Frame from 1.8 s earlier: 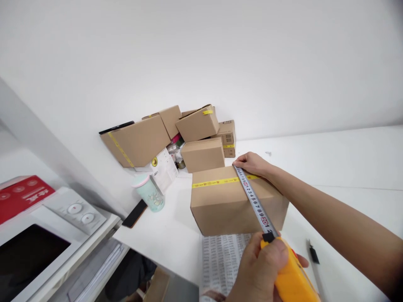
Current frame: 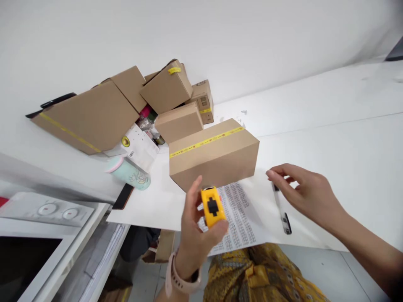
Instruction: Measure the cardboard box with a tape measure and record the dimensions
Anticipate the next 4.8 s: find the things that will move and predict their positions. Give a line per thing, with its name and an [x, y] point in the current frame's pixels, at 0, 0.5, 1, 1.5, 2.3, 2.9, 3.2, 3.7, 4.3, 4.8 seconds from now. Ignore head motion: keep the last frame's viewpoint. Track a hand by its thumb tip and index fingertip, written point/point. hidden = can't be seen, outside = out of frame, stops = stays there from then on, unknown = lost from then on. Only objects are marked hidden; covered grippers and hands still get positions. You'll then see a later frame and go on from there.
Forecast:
yellow tape measure: [213, 207] [207, 197] [210, 194] [244, 187] [239, 186] stops
black and clear pen: [281, 207] [282, 207] [261, 236] [291, 245] [312, 196] stops
left hand: [226, 215]/[200, 179] [210, 201]/[210, 182] [218, 200]/[215, 182] [252, 194]/[249, 177] [262, 205]/[268, 206] stops
right hand: [266, 177]/[266, 181] [274, 187]/[272, 189] [246, 216]/[245, 216] [272, 225]/[263, 219] [274, 197]/[280, 203] [275, 198]/[284, 207] stops

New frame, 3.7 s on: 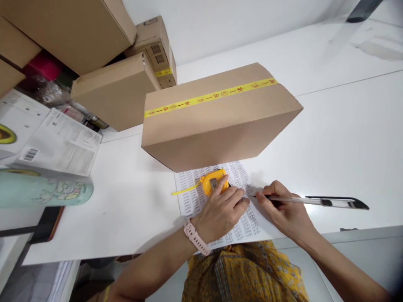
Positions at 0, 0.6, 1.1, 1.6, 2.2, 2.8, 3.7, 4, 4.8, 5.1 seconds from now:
black and clear pen: [310, 200] [311, 200] [312, 200] [311, 184] [311, 196] [312, 196] [311, 196] [313, 195] [314, 195] [313, 212]
right hand: [256, 192]/[266, 201] [257, 192]/[266, 201] [258, 192]/[266, 201] [260, 187]/[268, 197] [259, 190]/[267, 198] [259, 190]/[267, 199] [259, 190]/[268, 199] [259, 189]/[270, 199] [261, 188]/[271, 198] [273, 180]/[270, 175]

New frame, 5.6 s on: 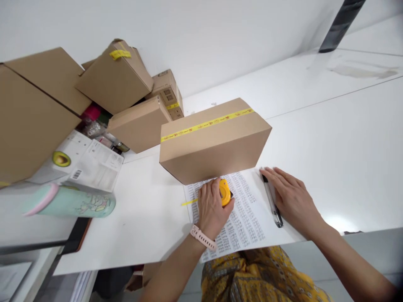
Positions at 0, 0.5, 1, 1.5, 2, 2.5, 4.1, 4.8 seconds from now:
cardboard box with yellow tape stripe: [214, 141] [214, 141] [208, 132] [205, 156] [209, 163] stops
yellow tape measure: [223, 192] [138, 189] [144, 194] [148, 207] [187, 231] [127, 187] [137, 175] [136, 172]
left hand: [231, 198]/[223, 179] [124, 185]/[138, 176] [129, 189]/[141, 183] [137, 203]/[148, 193] [202, 252]/[199, 208] [130, 182]/[133, 167] [135, 162]/[144, 161] [135, 163]/[141, 160]
right hand: [276, 187]/[260, 171] [293, 131]/[273, 128] [266, 127]/[243, 123] [258, 163]/[248, 146] [209, 194]/[211, 218] [248, 108]/[258, 122] [235, 126]/[238, 138] [240, 124]/[245, 129]

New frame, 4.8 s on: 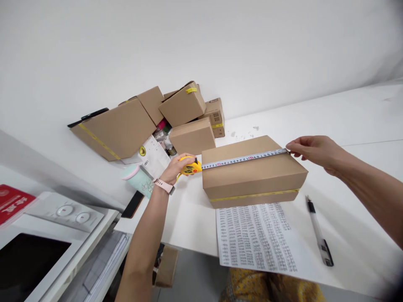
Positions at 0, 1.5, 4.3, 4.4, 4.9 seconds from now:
yellow tape measure: [191, 167] [167, 179] [167, 177] [167, 176] [170, 178]
left hand: [196, 160]/[196, 160] [170, 172]/[169, 167] [170, 166]/[174, 169] stops
right hand: [285, 147]/[290, 152] [279, 141]/[287, 144] [261, 151]/[267, 159] stops

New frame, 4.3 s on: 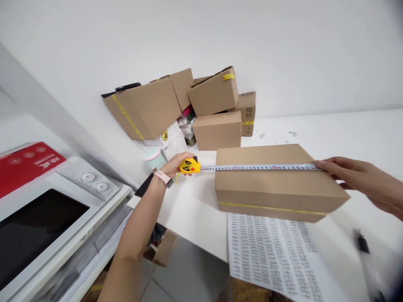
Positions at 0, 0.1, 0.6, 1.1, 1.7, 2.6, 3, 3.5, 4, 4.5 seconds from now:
yellow tape measure: [190, 166] [190, 166] [192, 168] [191, 167] [191, 167] [304, 285] [297, 250] [309, 247] [325, 271] [346, 282]
right hand: [315, 160]/[317, 171] [313, 160]/[316, 171] [313, 161]/[317, 173] [313, 160]/[321, 176] [313, 160]/[324, 177] [308, 140]/[306, 151] [288, 132]/[275, 138] [279, 143]/[264, 145] [279, 143]/[264, 147] [294, 136]/[277, 134]

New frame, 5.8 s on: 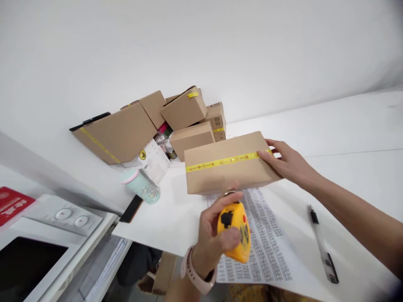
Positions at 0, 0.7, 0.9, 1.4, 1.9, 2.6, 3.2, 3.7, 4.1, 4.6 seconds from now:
yellow tape measure: [234, 232] [245, 236] [245, 233] [267, 238] [268, 222] [268, 221] [247, 225] [242, 225] [173, 182] [185, 201]
left hand: [238, 229]/[240, 197] [267, 261]/[253, 206] [267, 255]/[252, 201] [271, 228]/[271, 208] [253, 195]/[261, 189] [248, 191]/[262, 188] [262, 244]/[250, 206] [252, 234]/[220, 191] [174, 174]/[184, 169] [188, 194]/[194, 180]
right hand: [258, 150]/[257, 143] [243, 197]/[236, 213] [239, 199]/[242, 215] [229, 123]/[232, 131] [227, 133]/[233, 138] [227, 136]/[230, 139] [243, 118]/[243, 121] [260, 200]/[254, 199] [265, 131]/[258, 142] [258, 173]/[264, 150]

